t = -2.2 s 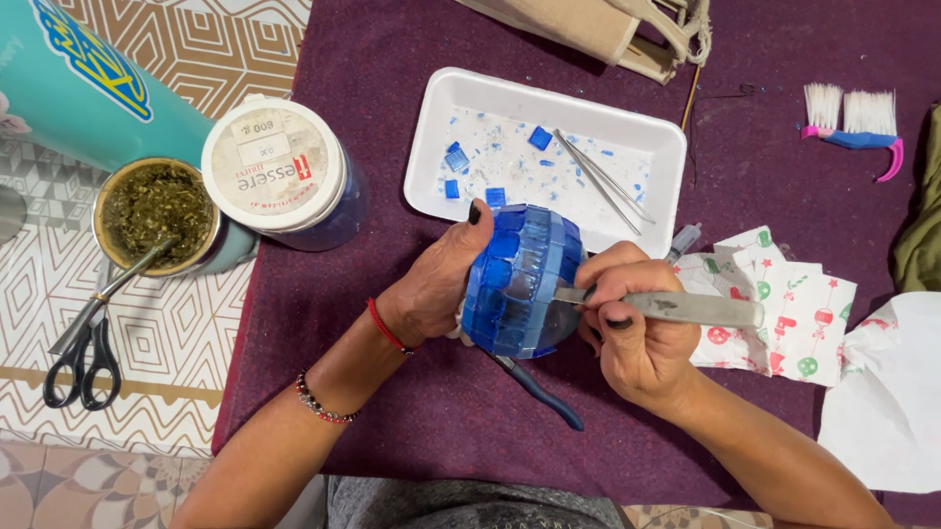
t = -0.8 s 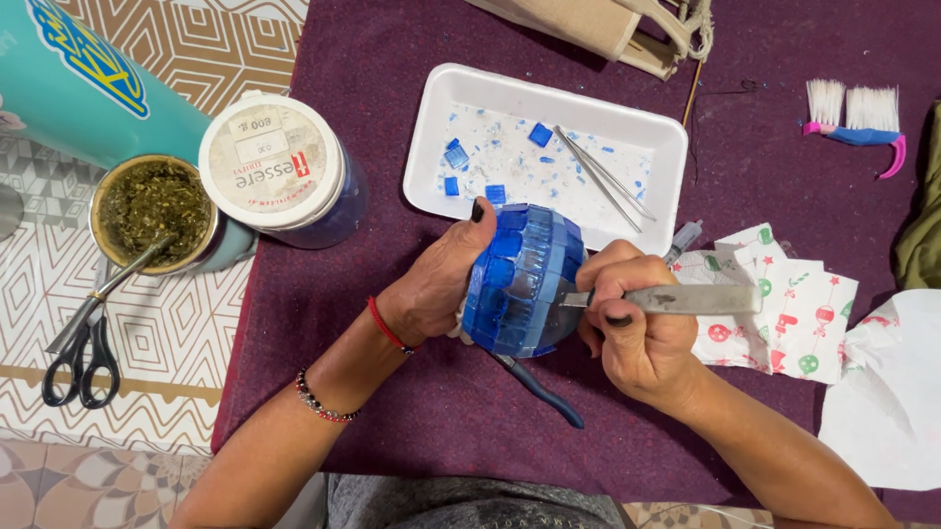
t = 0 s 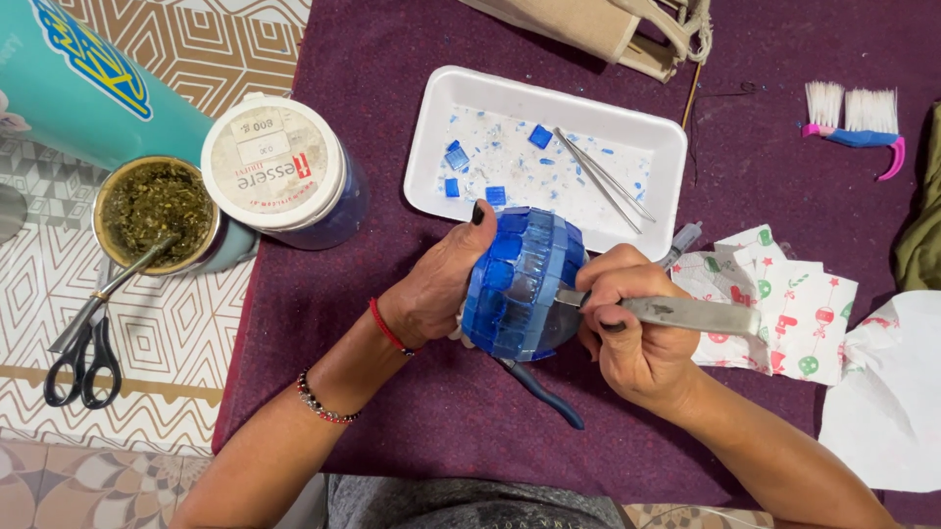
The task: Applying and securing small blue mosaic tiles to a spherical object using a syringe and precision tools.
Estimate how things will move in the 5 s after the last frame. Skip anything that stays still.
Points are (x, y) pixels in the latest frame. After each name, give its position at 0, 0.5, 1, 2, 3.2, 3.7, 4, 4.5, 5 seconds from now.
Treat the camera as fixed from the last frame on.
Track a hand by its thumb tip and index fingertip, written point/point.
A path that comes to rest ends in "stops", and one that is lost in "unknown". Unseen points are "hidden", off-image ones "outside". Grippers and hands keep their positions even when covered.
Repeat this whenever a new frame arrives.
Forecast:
blue mosaic glass sphere: (523, 282) (522, 284) (524, 282) (536, 268) (497, 263) (492, 256) (500, 268) (512, 278) (514, 283)
flat metal blade tool: (662, 309) (672, 305) (661, 306) (667, 283) (585, 260) (573, 285) (588, 290) stops
clear plastic syringe: (679, 245) (679, 245) (679, 245) (679, 245) (679, 245) (679, 245) (650, 283) (766, 247) (730, 247)
left hand: (486, 197)/(499, 255) (487, 196)/(519, 245) (488, 191)/(528, 241) (468, 165)/(563, 204) (486, 245)/(486, 257) (479, 245)/(481, 250) (477, 249)/(479, 250) (470, 256)/(476, 251) (469, 261)/(470, 261)
right hand: (615, 310)/(593, 304) (641, 308)/(605, 303) (625, 303)/(600, 298) (553, 366)/(631, 216) (582, 283)/(567, 275) (613, 294)/(587, 287) (687, 292)/(660, 277) (723, 279)/(723, 235) (940, 217)/(759, 278)

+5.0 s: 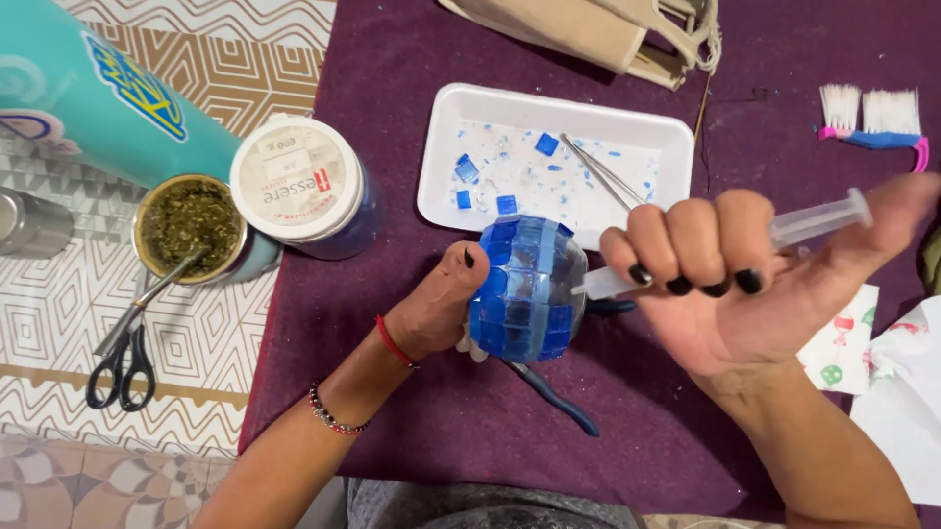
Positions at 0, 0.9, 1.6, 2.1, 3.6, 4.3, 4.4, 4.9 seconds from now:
blue mosaic glass sphere: (526, 289) (526, 291) (527, 296) (527, 296) (536, 333) (552, 354) (554, 351) (550, 343)
clear plastic syringe: (723, 247) (687, 283) (695, 284) (691, 292) hidden (651, 228) stops
left hand: (482, 268)/(483, 269) (498, 270)/(471, 288) (501, 263)/(483, 296) (502, 256)/(488, 301) (503, 300)/(502, 342) (537, 334)/(490, 377) (542, 328)/(492, 374) (534, 306)/(493, 348)
right hand: (916, 213)/(755, 277) (813, 251)/(715, 263) (822, 264)/(721, 267) (816, 262)/(717, 274) (612, 210)/(608, 198) (509, 203)/(503, 209) (505, 195)/(496, 212) (515, 205)/(513, 201)

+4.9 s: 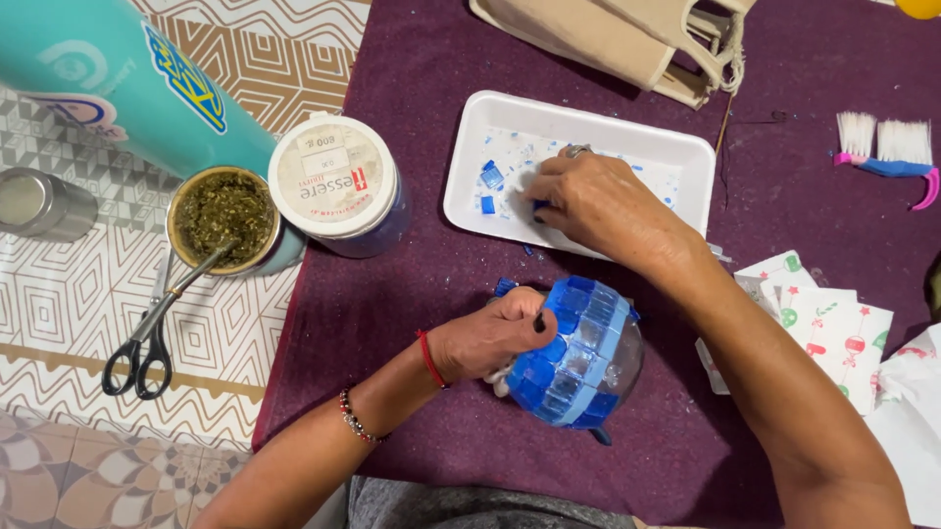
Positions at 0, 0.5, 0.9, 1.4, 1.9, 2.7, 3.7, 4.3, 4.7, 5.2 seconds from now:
blue mosaic glass sphere: (576, 353) (573, 348) (565, 339) (549, 309) stops
small square blue tile: (541, 207) (550, 198) (587, 188) (662, 214) (612, 320) (604, 315) (598, 326) stops
left hand: (562, 315)/(518, 356) (556, 307)/(519, 362) (544, 290)/(526, 343) (518, 288)/(492, 300) (526, 268)/(506, 311) (542, 276)/(510, 304) (526, 278)/(534, 324) (528, 276)/(546, 322) (524, 272)/(544, 317) (520, 277)/(532, 326)
right hand: (543, 215)/(542, 211) (557, 194)/(550, 175) (597, 190)/(585, 159) (672, 209)/(627, 200) (627, 315)/(621, 307) (607, 319)/(601, 299) (593, 394)/(599, 344) (595, 390)/(595, 337) (588, 393)/(601, 337) (585, 435)/(637, 408)

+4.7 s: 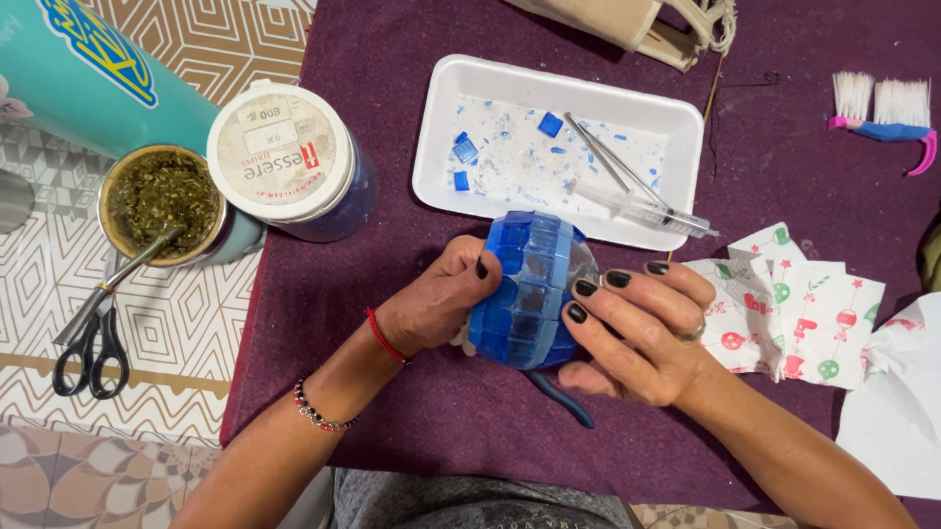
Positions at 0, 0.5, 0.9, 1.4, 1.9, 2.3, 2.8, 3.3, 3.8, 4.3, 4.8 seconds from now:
small square blue tile: (568, 304) (571, 309) (573, 307) hidden hidden hidden hidden (568, 327) (573, 334) stops
left hand: (496, 255)/(519, 302) (493, 260)/(506, 311) (503, 256)/(507, 315) (507, 272)/(508, 328) (514, 262)/(515, 319) (514, 257)/(520, 316) (507, 292)/(475, 329) (496, 290)/(484, 329) (497, 294)/(476, 331) (496, 291)/(488, 329) (500, 293)/(478, 330)
right hand: (563, 383)/(577, 322) (560, 425)/(613, 398) (562, 414)/(617, 394) (527, 391)/(604, 376) (528, 377)/(591, 374) (554, 377)/(583, 381) (566, 456)/(653, 388) (555, 435)/(609, 402) (566, 434)/(623, 409) (556, 421)/(597, 395) (555, 427)/(612, 407)

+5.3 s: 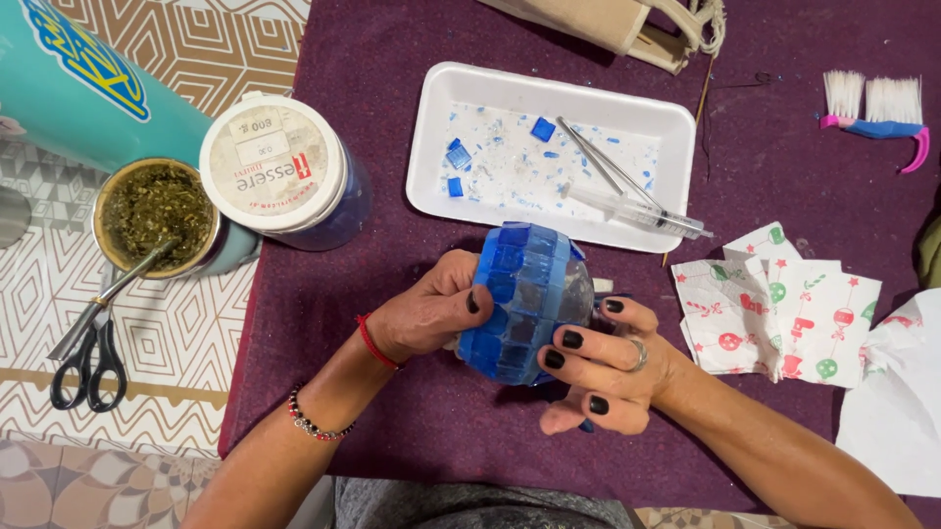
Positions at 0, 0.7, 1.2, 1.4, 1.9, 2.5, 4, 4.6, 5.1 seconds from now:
small square blue tile: (568, 347) (570, 365) (571, 361) (573, 364) (569, 355) (559, 314) hidden hidden hidden
left hand: (486, 297)/(480, 334) (500, 327)/(466, 337) (501, 326)/(477, 339) (505, 331)/(469, 341) (496, 317)/(478, 337) (476, 266)/(472, 327) (504, 274)/(505, 321) (495, 291)/(477, 325) (493, 291)/(483, 325)
right hand: (550, 430)/(589, 403) (612, 304)/(595, 281) (612, 304)/(586, 282) (604, 297)/(588, 281) (712, 268)/(687, 272) (653, 341)/(676, 337) (567, 378)/(610, 388) (576, 394)/(630, 395) (571, 386)/(622, 394)

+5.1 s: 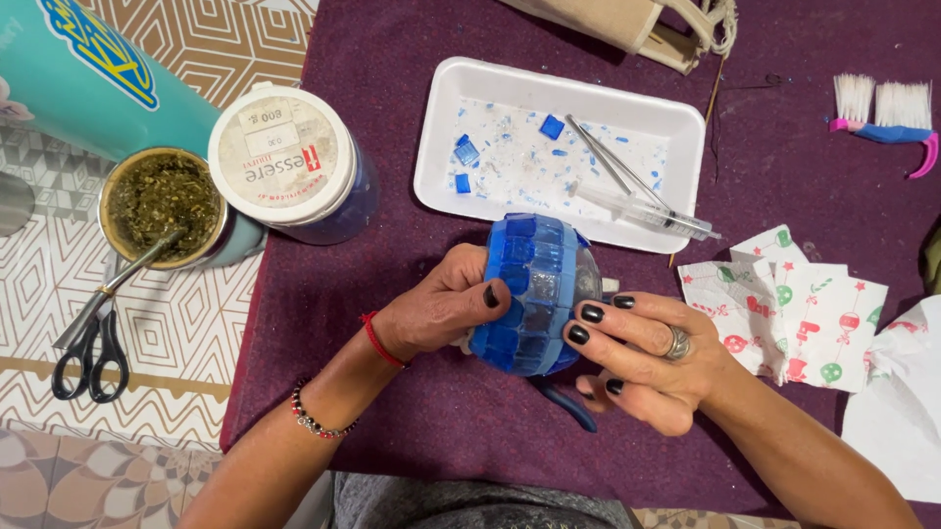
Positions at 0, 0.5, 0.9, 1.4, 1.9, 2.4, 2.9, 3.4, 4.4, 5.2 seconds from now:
blue mosaic glass sphere: (535, 294) (536, 293) (536, 293) (536, 294) (537, 293) (536, 293) (533, 293) (535, 293) (547, 321) (538, 301)
small square blue tile: hidden hidden hidden hidden hidden (577, 319) (575, 319) (575, 319) (590, 363) (581, 334)
left hand: (506, 289)/(493, 323) (505, 288)/(491, 323) (506, 288)/(494, 324) (506, 287)/(491, 323) (504, 287)/(504, 325) (509, 280)/(512, 329) (500, 282)/(484, 330) (502, 281)/(491, 328) (531, 329)/(478, 341) (507, 323)/(486, 349)
right hand: (579, 387)/(631, 395) (573, 379)/(627, 393) (572, 377)/(629, 395) (570, 378)/(628, 395) (569, 379)/(628, 395) (576, 398)/(620, 383) (594, 422)/(621, 399) (589, 418)/(619, 396) (650, 420)/(683, 396) (625, 371)/(657, 319)

